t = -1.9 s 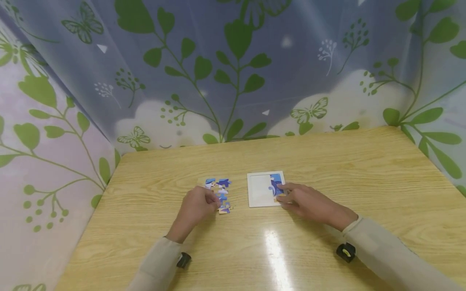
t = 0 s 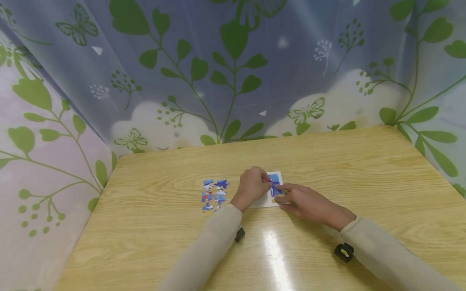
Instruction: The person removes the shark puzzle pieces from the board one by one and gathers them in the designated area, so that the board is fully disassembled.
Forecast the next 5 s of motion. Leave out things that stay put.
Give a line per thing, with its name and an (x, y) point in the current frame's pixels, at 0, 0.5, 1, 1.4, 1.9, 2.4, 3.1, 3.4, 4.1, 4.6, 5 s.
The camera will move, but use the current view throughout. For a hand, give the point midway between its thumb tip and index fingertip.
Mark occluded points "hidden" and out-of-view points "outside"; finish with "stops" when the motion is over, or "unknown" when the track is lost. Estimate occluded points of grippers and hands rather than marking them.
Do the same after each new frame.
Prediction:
light blue corner puzzle piece: (274, 179) (274, 176) (257, 177) (242, 179) (235, 183) stops
left hand: (269, 181) (269, 178) (253, 178) (238, 181) (231, 183) (233, 182) (263, 187) stops

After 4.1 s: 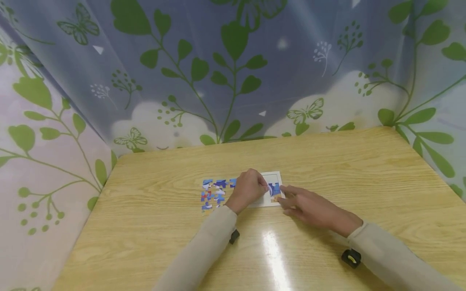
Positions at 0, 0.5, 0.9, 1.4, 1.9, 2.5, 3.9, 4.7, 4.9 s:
dark blue shark puzzle piece: (275, 189) (274, 188) (272, 188) (256, 189) (239, 191) (235, 194) hidden (235, 194) (235, 194)
left hand: (265, 187) (266, 187) (263, 187) (249, 188) (232, 191) (228, 194) (264, 192) (271, 193) (270, 192)

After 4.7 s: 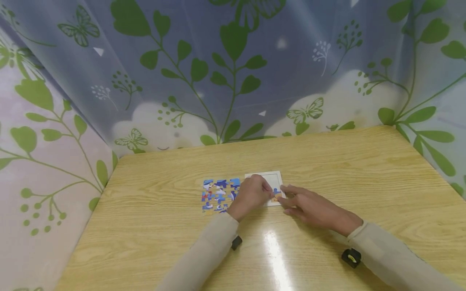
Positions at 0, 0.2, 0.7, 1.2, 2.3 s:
orange and blue corner puzzle piece: (277, 195) (277, 194) (268, 194) (248, 196) (239, 208)
left hand: (271, 192) (271, 192) (264, 189) (244, 190) (234, 202)

